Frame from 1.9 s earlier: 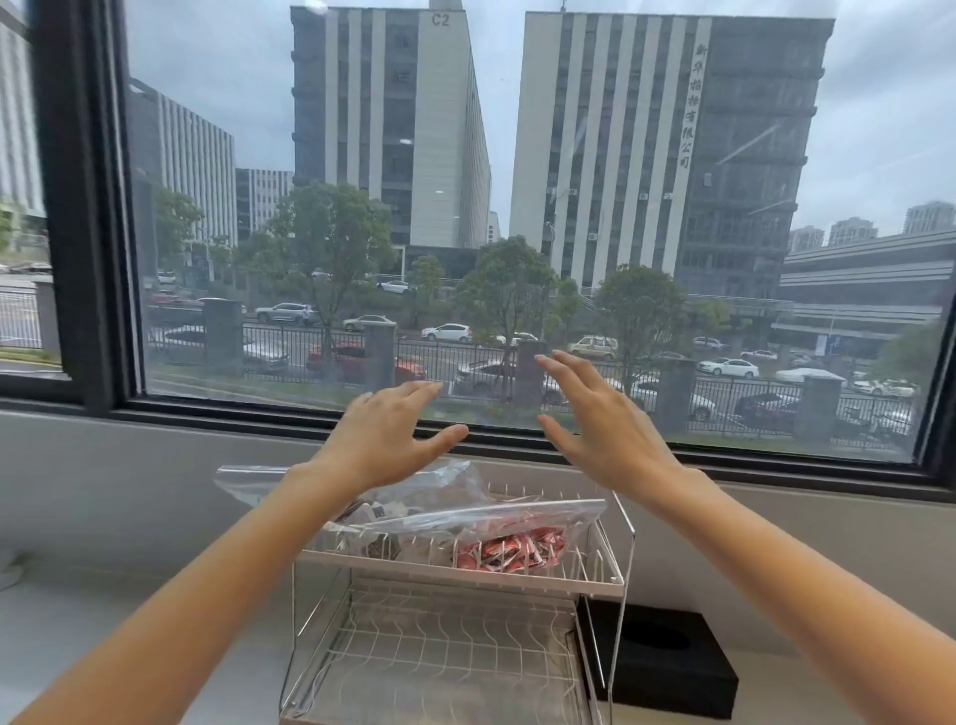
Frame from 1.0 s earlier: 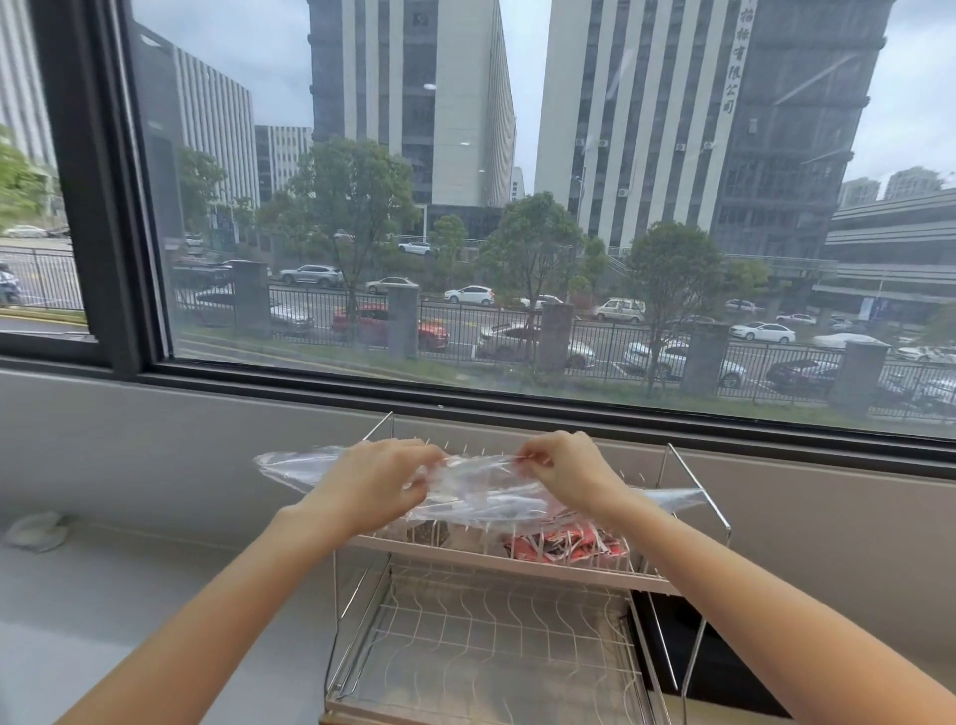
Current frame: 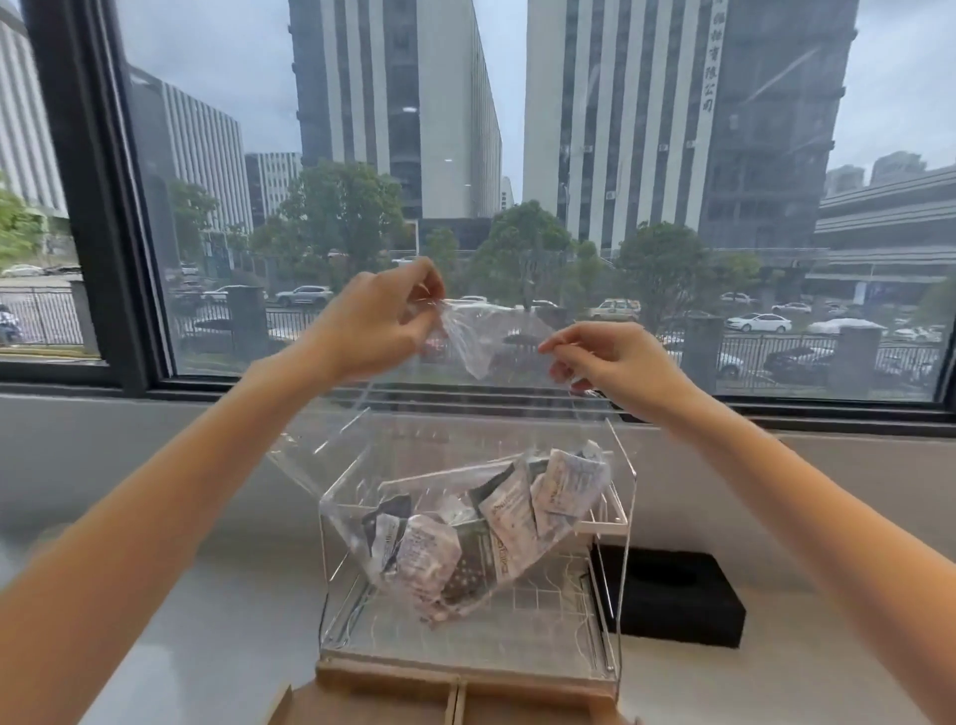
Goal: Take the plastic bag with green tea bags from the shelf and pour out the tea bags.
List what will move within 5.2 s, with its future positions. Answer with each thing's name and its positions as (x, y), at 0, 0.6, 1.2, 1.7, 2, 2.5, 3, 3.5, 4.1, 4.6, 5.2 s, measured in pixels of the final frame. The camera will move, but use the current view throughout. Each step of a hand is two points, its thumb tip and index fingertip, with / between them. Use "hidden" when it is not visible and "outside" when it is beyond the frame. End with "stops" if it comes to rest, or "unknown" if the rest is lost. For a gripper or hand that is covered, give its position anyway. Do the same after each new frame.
clear plastic zip bag: (460, 463) outside outside outside outside outside outside outside outside outside (580, 699)
bunch of green tea bags: (478, 531) outside outside outside outside outside outside outside outside outside outside
left hand: (441, 320)/(449, 313) (556, 664)/(557, 665) outside/(500, 688) (515, 711)/(504, 715) outside/(515, 720) outside outside/(478, 724) outside/(480, 645) (494, 718)/(495, 714) (480, 698)/(482, 694) (469, 654)/(470, 651)
right hand: (559, 357)/(538, 359) (619, 714)/(604, 694) (634, 673)/(629, 670) (663, 581)/(645, 546) (566, 695)/(548, 661) (596, 700)/(593, 696) (515, 686)/outside (521, 680)/(516, 692) (604, 631)/(599, 710) (634, 617)/(633, 629) outside/(677, 647)

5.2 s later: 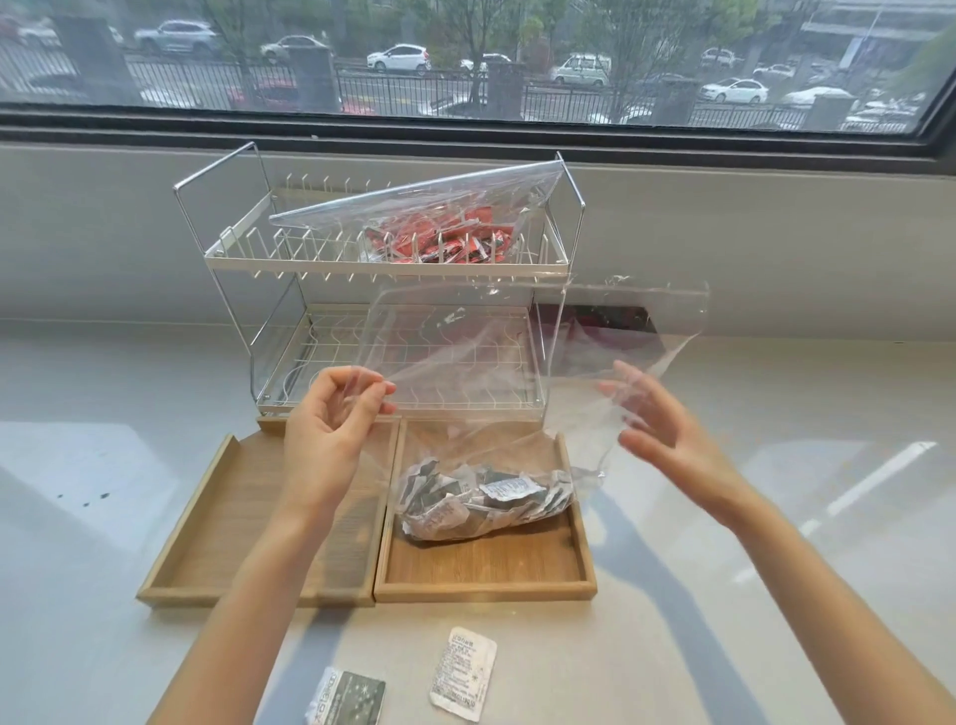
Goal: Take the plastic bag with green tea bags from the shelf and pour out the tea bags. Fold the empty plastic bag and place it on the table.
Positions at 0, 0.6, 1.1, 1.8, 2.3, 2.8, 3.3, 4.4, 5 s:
clear plastic zip bag: (500, 411) (494, 428) (476, 438) (480, 427) (486, 517) (488, 478) (492, 426) (494, 394) (490, 369)
bunch of green tea bags: (481, 501) (471, 505) (468, 499) (468, 505) (477, 538) (482, 488) (480, 436) (457, 498) (459, 505)
left hand: (385, 383)/(384, 380) (400, 433)/(393, 389) (436, 521)/(417, 472) (425, 486)/(419, 488) (431, 515)/(436, 517) (427, 455)/(443, 461) (409, 407)/(427, 410) (384, 347)/(368, 326) (343, 267)/(373, 254)
right hand: (594, 441)/(601, 367) (538, 495)/(543, 503) (533, 496)/(538, 511) (548, 518)/(553, 513) (563, 507)/(556, 517) (580, 444)/(570, 458) (604, 361)/(593, 378) (626, 330)/(621, 321) (651, 278)/(656, 283)

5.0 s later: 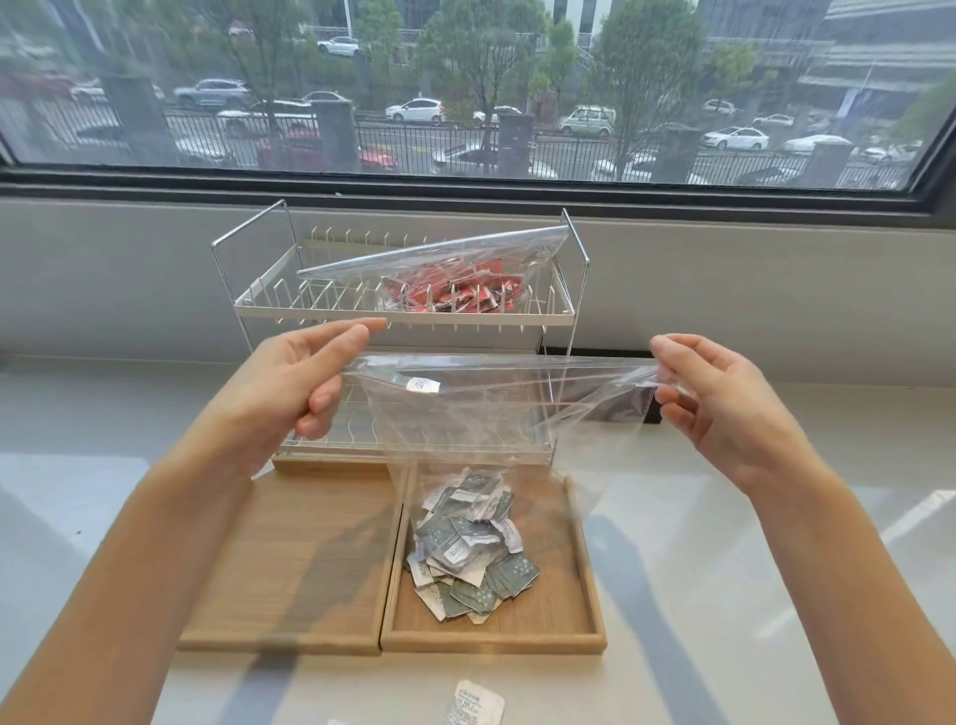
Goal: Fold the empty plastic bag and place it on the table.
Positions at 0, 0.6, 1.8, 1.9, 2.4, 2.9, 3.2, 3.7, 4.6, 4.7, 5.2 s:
clear plastic zip bag: (500, 419) (504, 372) (459, 546) (461, 552) (461, 550) (459, 561) (477, 522) (625, 511) (672, 447) (668, 459) (669, 473)
left hand: (367, 324)/(394, 311) (358, 301)/(388, 290) (352, 657)/(365, 585) (355, 651)/(366, 585) (366, 532)/(348, 499) (355, 514)/(362, 488) (359, 489)/(368, 484) (466, 465)/(480, 463) (588, 499)/(591, 478) (590, 504)/(592, 484) (623, 516)/(617, 491)
right hand: (652, 335)/(656, 340) (653, 280)/(656, 281) (566, 640)/(557, 555) (553, 631)/(557, 559) (556, 512)/(554, 496) (568, 498)/(564, 475) (600, 463)/(597, 466) (753, 429)/(728, 453) (771, 509)/(759, 491) (768, 515)/(756, 497) (710, 511)/(706, 487)

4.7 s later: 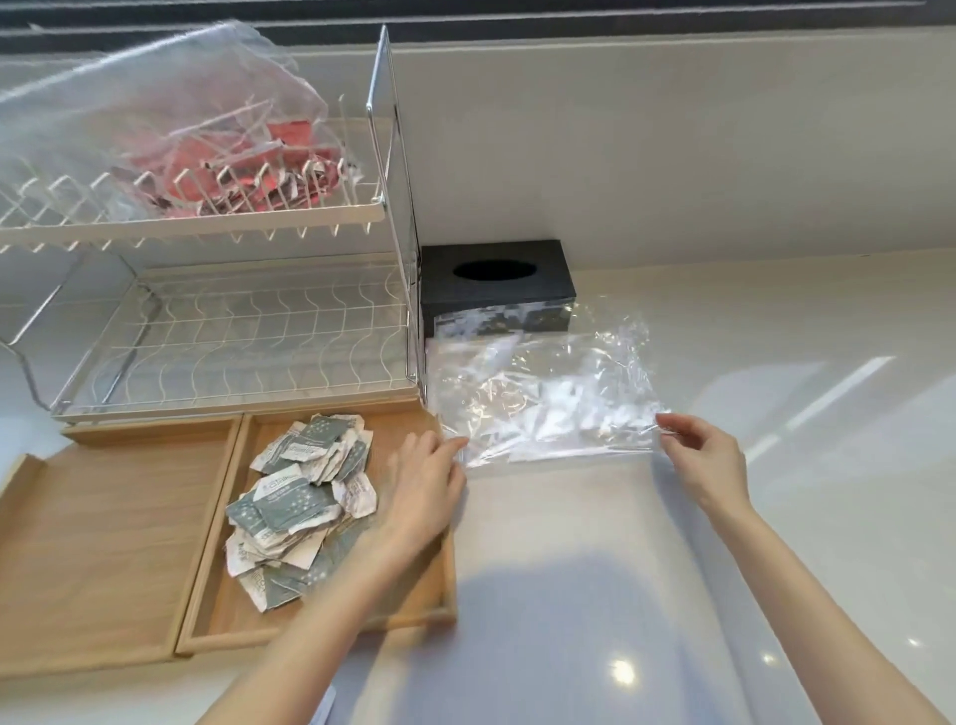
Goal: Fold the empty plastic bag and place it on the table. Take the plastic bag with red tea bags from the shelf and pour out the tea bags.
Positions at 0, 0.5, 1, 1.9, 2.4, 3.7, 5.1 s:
clear plastic zip bag: (545, 389) (548, 405) (550, 398) (402, 494) stops
clear plastic zip bag: (194, 132) (194, 132) (194, 132) (194, 132) (194, 132) outside (253, 467)
bunch of red tea bags: (236, 170) (236, 170) (236, 170) (236, 170) (236, 170) (180, 193) (291, 526)
left hand: (452, 451)/(462, 423) (497, 457)/(496, 426) (508, 465)/(507, 429) (243, 324)/(212, 214) outside unknown
right hand: (668, 437)/(658, 416) (599, 442)/(603, 409) (558, 455)/(564, 416) (338, 334)/(334, 226) (156, 100)/outside unknown

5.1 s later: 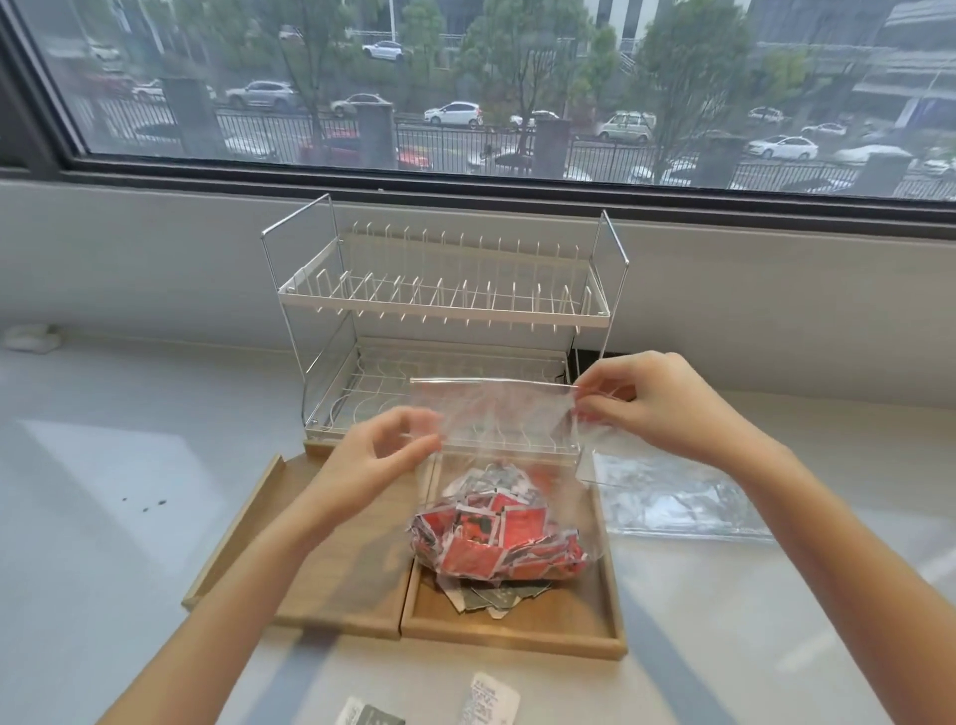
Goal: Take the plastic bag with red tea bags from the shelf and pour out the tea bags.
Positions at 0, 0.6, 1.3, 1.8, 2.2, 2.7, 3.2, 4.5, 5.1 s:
clear plastic zip bag: (500, 481) (523, 515) (520, 517) (519, 487) (518, 472) (524, 469) (545, 461) (511, 472) (449, 407)
bunch of red tea bags: (497, 541) (502, 551) (504, 554) (501, 554) (502, 553) (505, 549) (505, 547) (496, 554) (442, 535)
left hand: (444, 440)/(449, 419) (481, 451)/(497, 443) (486, 457)/(495, 436) (469, 442)/(475, 444) (455, 431)/(465, 439) (445, 422)/(456, 429) (442, 413)/(449, 416) (456, 566)/(443, 505) (387, 503)/(379, 504)
right hand: (568, 402)/(562, 410) (505, 439)/(503, 486) (503, 453)/(514, 462) (553, 377)/(533, 388) (597, 413)/(594, 423) (612, 439)/(623, 462) (716, 311)/(699, 321) (547, 572)/(565, 504) (516, 539)/(522, 514)

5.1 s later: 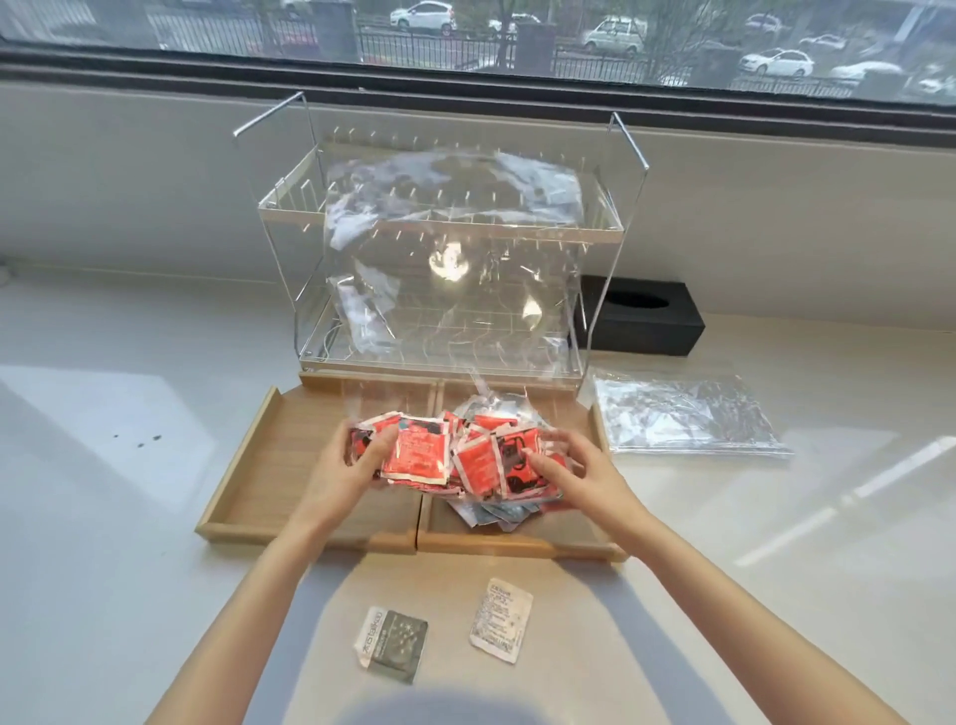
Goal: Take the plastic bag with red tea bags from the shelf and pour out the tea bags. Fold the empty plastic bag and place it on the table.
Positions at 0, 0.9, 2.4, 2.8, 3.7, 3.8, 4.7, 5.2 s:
clear plastic zip bag: (456, 329) (339, 445) (316, 409) (314, 404) (273, 266) (276, 265) (453, 408) (447, 476)
bunch of red tea bags: (456, 454) (357, 489) (343, 406) (343, 416) (351, 461) stops
left hand: (398, 426)/(389, 428) (282, 489)/(263, 451) (231, 384)/(228, 358) (194, 369)/(203, 322) (76, 161)/(60, 129) (78, 159)/(61, 126) (350, 503)/(360, 458) (332, 458)/(333, 434)
right hand: (529, 456)/(533, 433) (420, 449)/(426, 474) (419, 344)/(418, 367) (437, 338)/(433, 346) (428, 180)/(424, 186) (434, 178)/(431, 182) (543, 521)/(541, 477) (572, 463)/(574, 458)

